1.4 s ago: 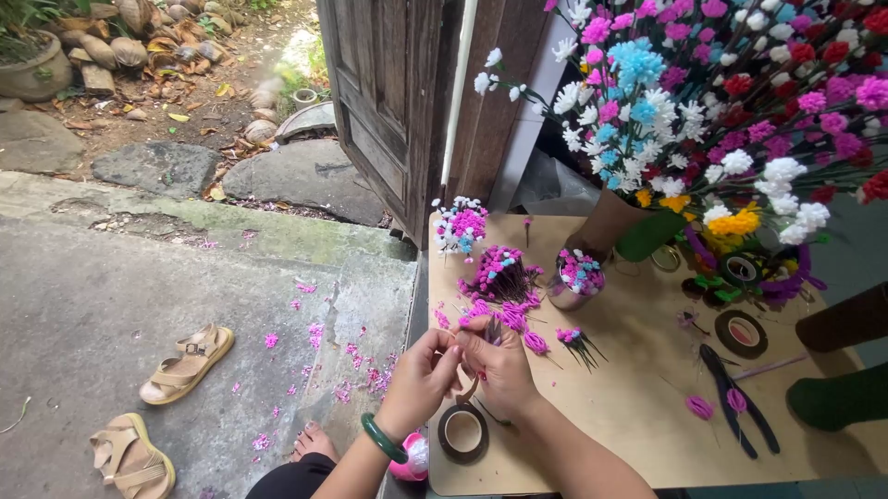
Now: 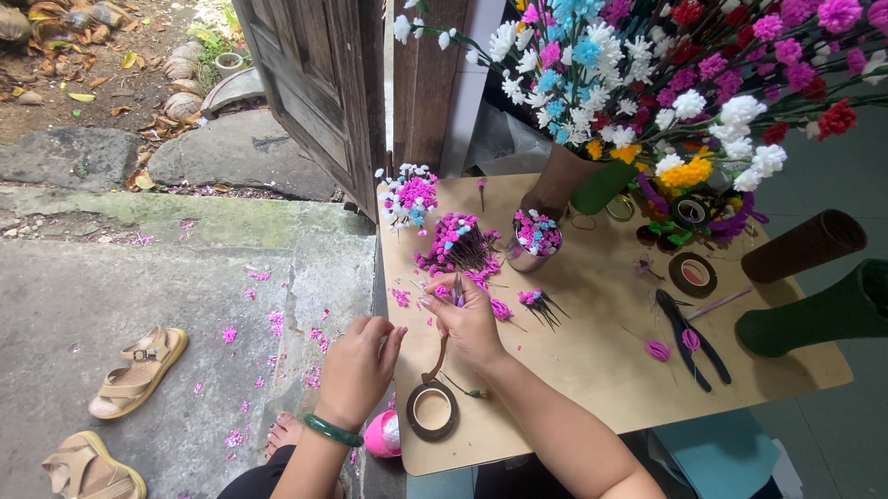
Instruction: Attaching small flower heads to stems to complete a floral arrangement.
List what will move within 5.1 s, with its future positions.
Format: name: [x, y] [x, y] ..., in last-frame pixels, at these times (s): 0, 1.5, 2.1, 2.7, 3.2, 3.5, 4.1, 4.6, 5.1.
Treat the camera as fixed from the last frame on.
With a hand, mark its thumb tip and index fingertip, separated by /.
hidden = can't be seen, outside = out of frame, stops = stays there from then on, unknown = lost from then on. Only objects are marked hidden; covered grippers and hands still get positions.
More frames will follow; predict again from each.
small purple-handled thread snips: [458, 292] [488, 251] [478, 249] [559, 280] [568, 295] [580, 292] [582, 231] [541, 254] [484, 288]
left hand: [401, 331]/[389, 338] [400, 319]/[387, 324] [408, 313]/[397, 318] [408, 320]/[394, 323] [416, 322]/[403, 321] [412, 321]/[399, 321] [411, 321]/[397, 320] [414, 323]/[400, 321] [436, 343]/[436, 322]
right hand: [426, 296]/[431, 292] [467, 255]/[484, 242] [455, 254]/[468, 259] [535, 287]/[544, 297] [545, 305]/[557, 312] [553, 289]/[567, 309] [564, 232]/[559, 230] [557, 228]/[559, 234] [455, 304]/[455, 306]

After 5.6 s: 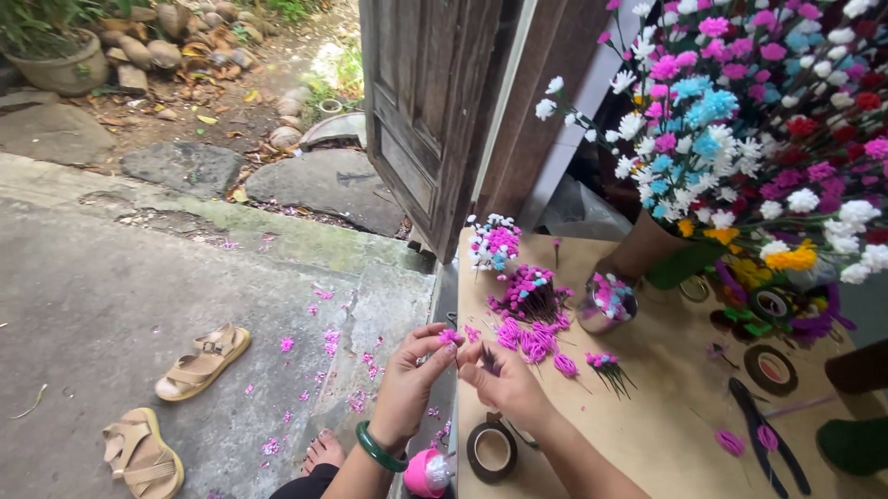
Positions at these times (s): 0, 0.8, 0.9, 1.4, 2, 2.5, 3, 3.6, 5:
small purple-handled thread snips: [488, 359] [491, 365] [487, 367] [500, 354] [507, 352] [503, 359] [493, 375] [504, 361] [463, 366]
small pink yarn flower on a thin stem: [448, 338] [453, 349] [451, 353] [452, 364] [452, 365] [455, 363] [437, 380] [457, 341] [447, 352]
left hand: [454, 350]/[461, 341] [468, 370]/[473, 356] [466, 369]/[468, 364] [444, 366]/[448, 362] [476, 383]/[475, 345] [449, 367]/[455, 362] [425, 382]/[438, 380] [465, 363]/[465, 345] [449, 359]/[454, 358]
right hand: [459, 368]/[462, 367] [466, 376]/[473, 386] [466, 382]/[471, 388] [477, 357]/[482, 367] [482, 354]/[492, 366] [477, 364]/[484, 373] [466, 383]/[475, 390] [481, 360]/[478, 367] [466, 368]/[466, 359]

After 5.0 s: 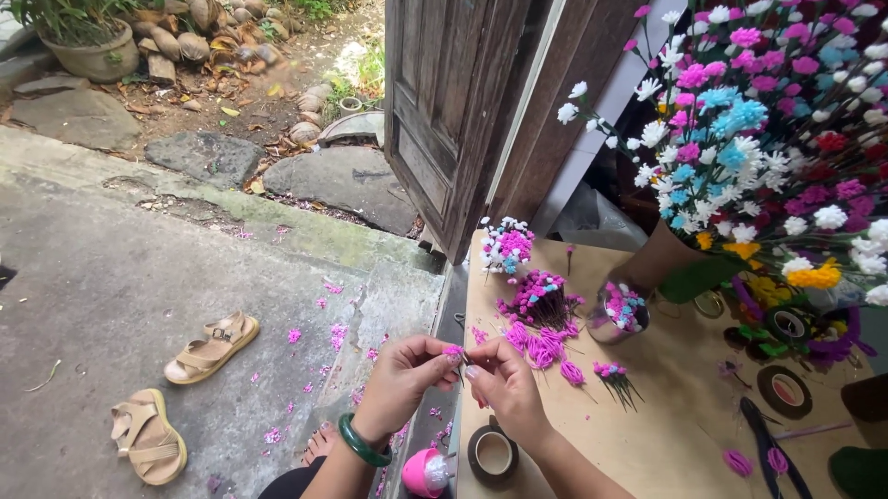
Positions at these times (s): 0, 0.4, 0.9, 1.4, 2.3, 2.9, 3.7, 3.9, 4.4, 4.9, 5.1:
small pink yarn flower on a thin stem: [452, 352] [462, 356] [446, 350] [429, 338] [439, 338] [445, 349] [447, 352] [445, 352] [440, 340] stops
left hand: [455, 359]/[459, 358] [467, 361]/[471, 361] [451, 356]/[453, 358] [437, 356]/[434, 320] [442, 348]/[446, 344] [445, 354]/[447, 355] [451, 357]/[451, 358] [451, 355]/[451, 358] [447, 350]/[446, 314] [444, 345]/[447, 344] [448, 350]/[447, 345]
right hand: [470, 369]/[471, 361] [475, 366]/[476, 362] [465, 356]/[465, 358] [443, 367]/[451, 372] [449, 366]/[450, 370] [458, 366]/[458, 359] [460, 365]/[458, 360] [463, 361]/[460, 361] [445, 369]/[454, 375] [445, 367]/[448, 371] [470, 365]/[462, 362]

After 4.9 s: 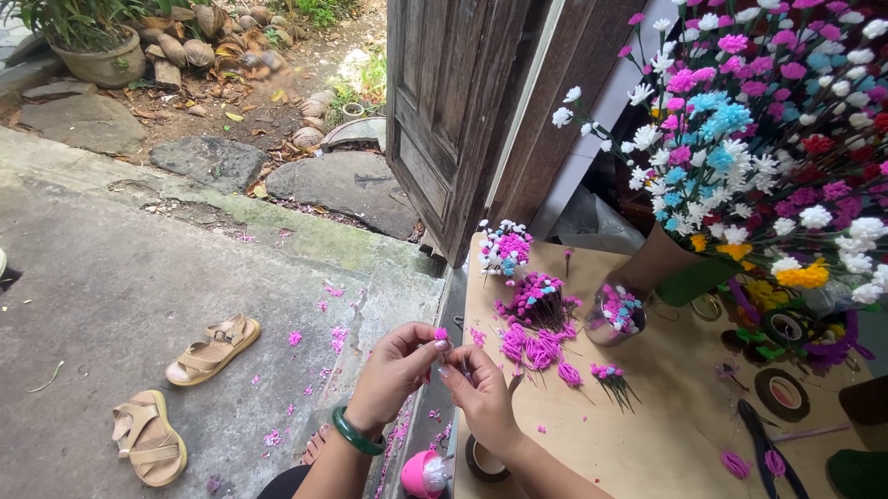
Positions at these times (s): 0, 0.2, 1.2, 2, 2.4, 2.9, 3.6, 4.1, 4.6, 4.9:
small pink yarn flower on a thin stem: [441, 335] [441, 337] [449, 351] [448, 336] [451, 339] [455, 344] [456, 345] [451, 333] [457, 341] [458, 342]
left hand: [442, 345]/[445, 344] [446, 350]/[445, 345] [452, 359]/[452, 356] [447, 352]/[448, 342] [452, 350]/[452, 350] [455, 354]/[457, 353] [457, 355]/[459, 355] [454, 348]/[458, 346] [459, 355]/[461, 353] [459, 356]/[462, 355]
right hand: [443, 367]/[447, 371] [468, 365]/[461, 362] [463, 361]/[462, 362] [449, 364]/[455, 371] [466, 363]/[465, 359] [463, 360]/[464, 356] [470, 355]/[470, 357] [453, 358]/[458, 368] [465, 358]/[466, 352] [465, 358]/[466, 352]

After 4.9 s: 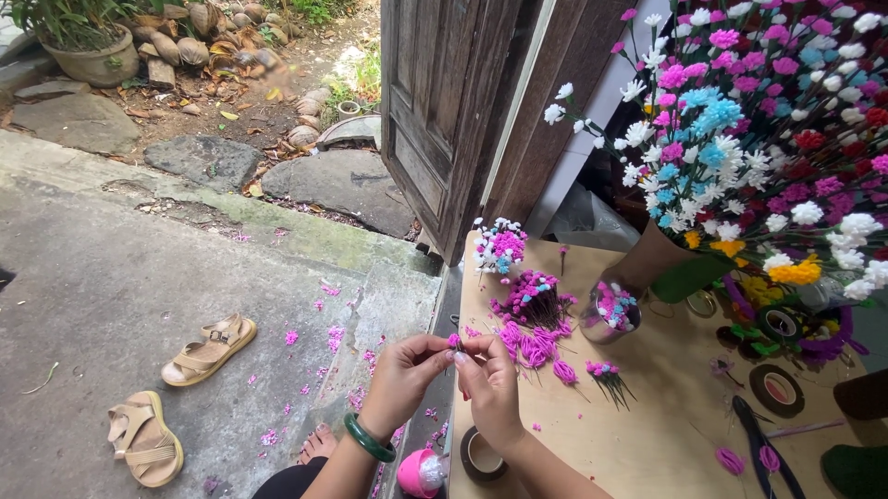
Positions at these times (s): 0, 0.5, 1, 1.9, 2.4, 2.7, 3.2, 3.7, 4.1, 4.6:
left hand: [455, 355]/[457, 354] [457, 356]/[458, 356] [450, 349]/[455, 344] [458, 353]/[463, 349] [448, 344]/[455, 343] [449, 345]/[456, 342] [448, 344]/[455, 338] [457, 349]/[461, 347] [457, 350]/[461, 346] [443, 341]/[451, 336]

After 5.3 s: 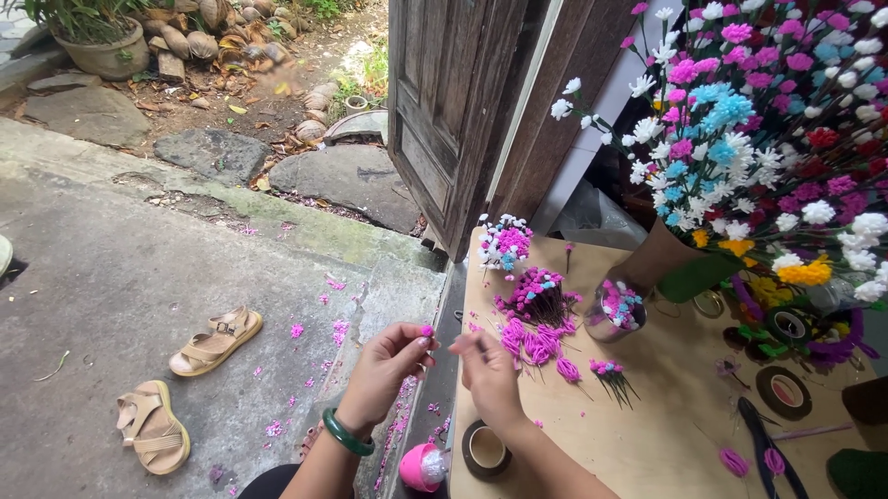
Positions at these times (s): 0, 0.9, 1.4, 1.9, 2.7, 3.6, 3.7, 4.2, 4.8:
small purple-handled thread snips: hidden [452, 355] hidden hidden hidden hidden hidden [465, 371] [470, 364]
small pink yarn flower on a thin stem: [426, 333] [433, 343] [443, 350] [440, 349] [441, 351] [442, 361] [443, 361] [443, 369] [431, 339]
left hand: [426, 342]/[434, 338] [434, 350]/[440, 350] [445, 353]/[449, 355] [442, 351]/[446, 352] [442, 354]/[443, 358] [441, 362]/[440, 367] [442, 362]/[441, 366] [439, 375]/[443, 373] [432, 350]/[432, 323]
right hand: [460, 339]/[454, 353] [450, 363]/[455, 354] [450, 363]/[454, 355] [461, 356]/[462, 355] [448, 364]/[453, 358] [450, 366]/[455, 366] [452, 364]/[457, 365] [453, 376]/[458, 371] [432, 378]/[440, 364]

